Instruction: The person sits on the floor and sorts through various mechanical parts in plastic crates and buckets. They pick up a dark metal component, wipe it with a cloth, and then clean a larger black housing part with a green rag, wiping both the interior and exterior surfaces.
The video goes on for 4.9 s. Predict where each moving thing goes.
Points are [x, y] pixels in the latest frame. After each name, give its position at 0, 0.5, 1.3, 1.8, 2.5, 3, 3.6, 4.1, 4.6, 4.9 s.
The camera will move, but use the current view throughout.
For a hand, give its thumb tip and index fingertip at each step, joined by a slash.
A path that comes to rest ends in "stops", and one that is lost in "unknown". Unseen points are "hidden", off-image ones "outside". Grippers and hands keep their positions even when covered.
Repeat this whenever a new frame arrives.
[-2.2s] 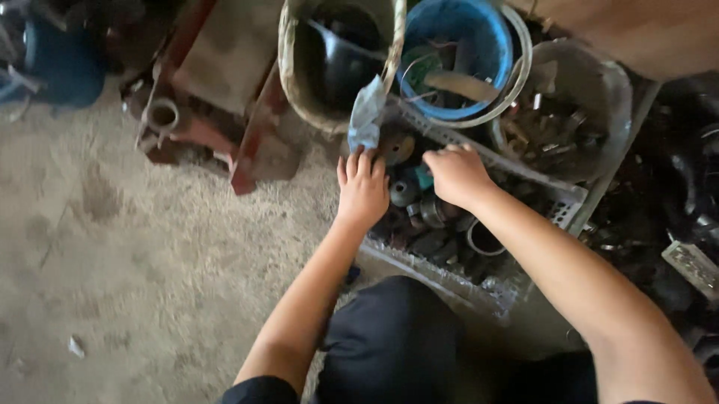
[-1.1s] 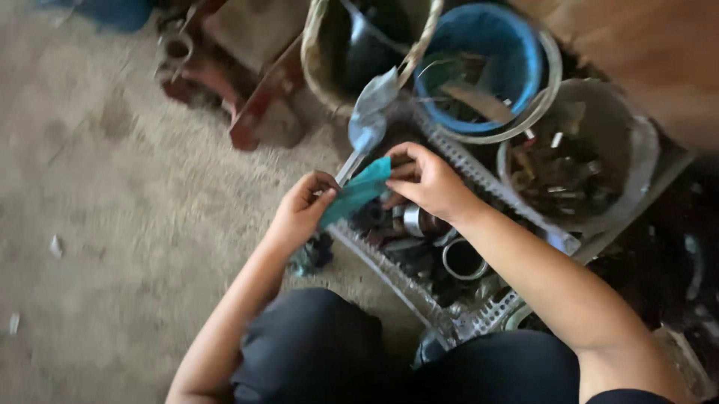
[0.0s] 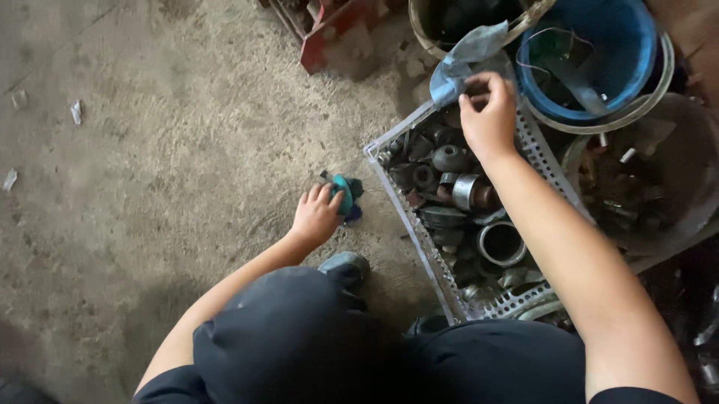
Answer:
teal cloth scrap: [342, 194] [326, 174] [338, 181] stops
light blue cloth scrap: [463, 64] [459, 70] [339, 159] [338, 166] [334, 177] [365, 175] stops
green rag: [550, 50] [550, 50] [550, 50] [550, 50] [550, 50] [550, 50] hidden hidden [518, 49] [447, 71]
flat brownish strip: [579, 86] [579, 86] [579, 86] [579, 86] hidden hidden hidden hidden [619, 87] [519, 144]
left hand: [341, 219]/[342, 192] [325, 193]/[315, 166] [319, 173]/[324, 158] [316, 202]/[312, 177] [350, 220]/[342, 179] [356, 145]/[359, 133] [545, 64]/[548, 53] [546, 54]/[552, 40] [486, 38]/[490, 28] [389, 47]/[394, 30]
right hand: [460, 97]/[469, 84] [465, 88]/[471, 67] [382, 181]/[371, 154] [395, 180]/[380, 171] [593, 69]/[592, 58] [574, 71]/[588, 50] [555, 74]/[565, 59] [564, 55]/[574, 46] [524, 70]/[549, 33] [506, 100]/[507, 73]

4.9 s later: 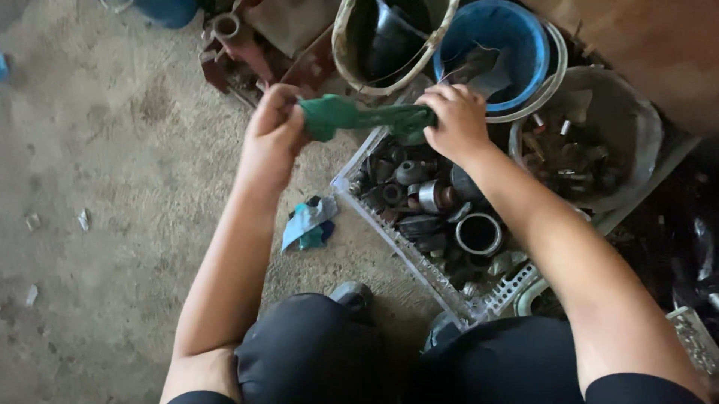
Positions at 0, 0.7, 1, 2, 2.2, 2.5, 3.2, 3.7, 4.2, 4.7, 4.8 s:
green rag: [362, 117] [308, 241] [321, 240] [313, 226] [308, 227] [311, 232] [399, 260] stops
flat brownish strip: [445, 161] [340, 264] [335, 266] [338, 250] [344, 241] [398, 196] [516, 124] [517, 99] stops
left hand: [304, 109]/[305, 95] [305, 243]/[302, 219] [324, 247]/[321, 232] [305, 227]/[298, 202] [323, 239]/[318, 218] [330, 225]/[326, 207] [484, 129]/[479, 121] [483, 133]/[472, 122] [437, 199]/[441, 183] [385, 180]/[398, 165] [381, 177]/[391, 163]
right hand: [429, 127]/[421, 106] [338, 238]/[336, 224] [337, 245]/[340, 231] [344, 237]/[342, 224] [353, 226]/[351, 214] [412, 182]/[413, 169] [549, 139]/[552, 128] [639, 161]/[644, 160] [555, 164]/[560, 155] [476, 195]/[470, 176] [473, 196]/[465, 177]

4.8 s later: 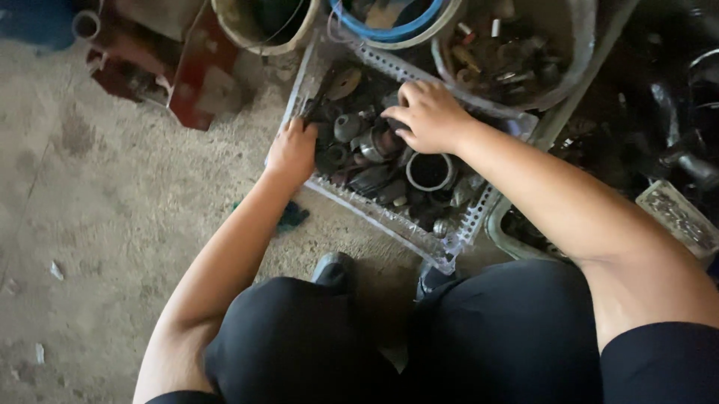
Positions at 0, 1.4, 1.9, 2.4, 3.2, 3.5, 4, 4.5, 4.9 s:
light blue cloth scrap: [283, 200] [283, 200] [283, 200] [283, 200] [283, 200] [283, 200] [283, 200] [283, 200] [184, 217]
green rag: [290, 214] [290, 214] [290, 214] [290, 214] [290, 214] [290, 214] [162, 286] [159, 278] [117, 276]
left hand: [310, 148]/[316, 131] [342, 187]/[339, 170] [337, 175]/[342, 165] [334, 173]/[334, 163] [214, 242]/[218, 224] [195, 293]/[193, 282] [235, 266]/[232, 236] [221, 253]/[223, 233] [186, 254]/[174, 233]
right hand: [399, 136]/[386, 120] [460, 126]/[452, 113] [585, 215]/[594, 203] [574, 218]/[582, 209] [387, 188]/[379, 175] [325, 213]/[316, 202] [265, 252]/[260, 239] [260, 234]/[263, 228] [226, 236]/[217, 194]

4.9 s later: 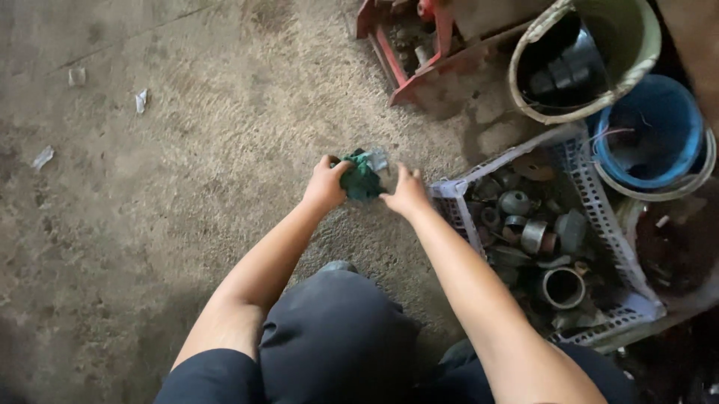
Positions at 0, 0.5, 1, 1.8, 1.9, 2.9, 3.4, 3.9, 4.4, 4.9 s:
light blue cloth scrap: [376, 160] [377, 171] [365, 179] [334, 199] [334, 199] [334, 199] [334, 199] [334, 199] [334, 199] hidden
green rag: [358, 177] [357, 172] [367, 182] [340, 182] stops
black cup-shaped housing: [564, 65] [564, 65] [564, 65] [527, 88] [525, 86] [521, 83] [524, 83] [535, 83] [555, 84] [555, 84]
pale green bucket: [584, 56] [584, 56] [584, 56] [550, 74] [548, 72] [550, 71] [553, 70] [566, 72] [580, 79] [582, 113]
left hand: [343, 188]/[354, 165] [359, 187]/[357, 166] [364, 197]/[367, 172] [527, 142]/[505, 61] [524, 143]/[501, 65] [518, 140]/[491, 71] [515, 143]/[492, 71] [510, 120]/[495, 73] [504, 157]/[500, 93] [485, 174]/[494, 144]
right hand: [380, 199]/[400, 161] [355, 203]/[368, 183] [447, 176]/[438, 161] [567, 117]/[588, 99] [564, 114]/[583, 99] [557, 104]/[570, 99] [551, 111]/[568, 95] [521, 116]/[531, 104] [526, 134]/[553, 99] [564, 198]/[571, 180]

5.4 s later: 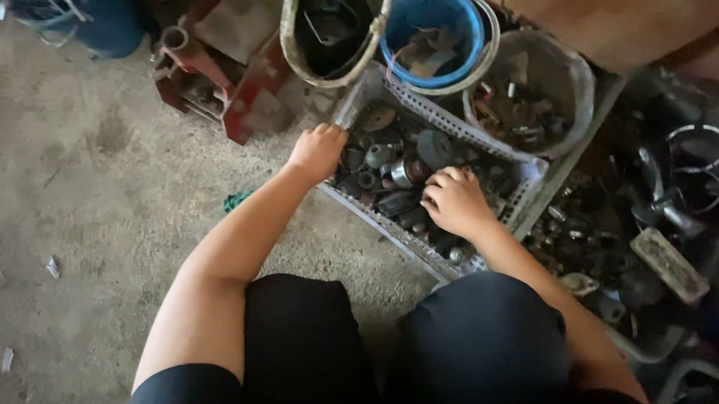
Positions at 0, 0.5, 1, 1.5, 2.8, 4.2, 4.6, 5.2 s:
black cup-shaped housing: [331, 22] [331, 22] hidden hidden [336, 32] [323, 0] [262, 110] [169, 254]
left hand: [334, 154]/[341, 140] [347, 160]/[352, 137] [355, 170]/[358, 124] [356, 167]/[359, 121] [333, 67]/[329, 54] outside [197, 74]/[176, 60] [132, 251]/[117, 238]
right hand: [423, 205]/[429, 201] [412, 208]/[396, 189] [431, 198]/[408, 184] [430, 197]/[410, 183] [500, 270]/[509, 268] [531, 260]/[538, 254] [403, 184]/[374, 149] [220, 269]/[205, 218]

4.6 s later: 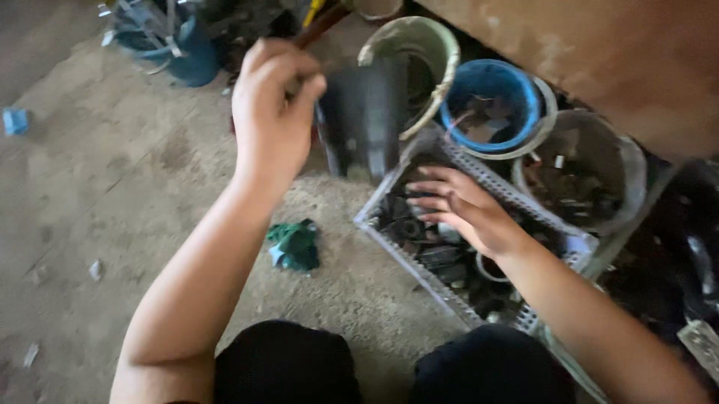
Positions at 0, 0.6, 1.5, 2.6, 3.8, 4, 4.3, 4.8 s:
green rag: [295, 244] [295, 234] [294, 224] [224, 226] [258, 220] [258, 217] [233, 224] [233, 225]
black cup-shaped housing: [359, 116] [253, 228] [228, 259] [250, 256] [231, 265] [237, 252] [238, 251] [230, 251]
left hand: [319, 84]/[310, 71] [209, 223]/[201, 209] [189, 274]/[224, 244] [225, 263]/[248, 248] [192, 285]/[222, 250] [201, 271]/[231, 243] [214, 263]/[237, 246] [197, 265]/[231, 241]
right hand: [452, 197]/[424, 170] [276, 253]/[265, 211] [296, 223]/[292, 202] [219, 252]/[203, 247] [242, 239]/[242, 236] [240, 230]/[241, 227] [214, 242]/[213, 235] [219, 240]/[217, 236]

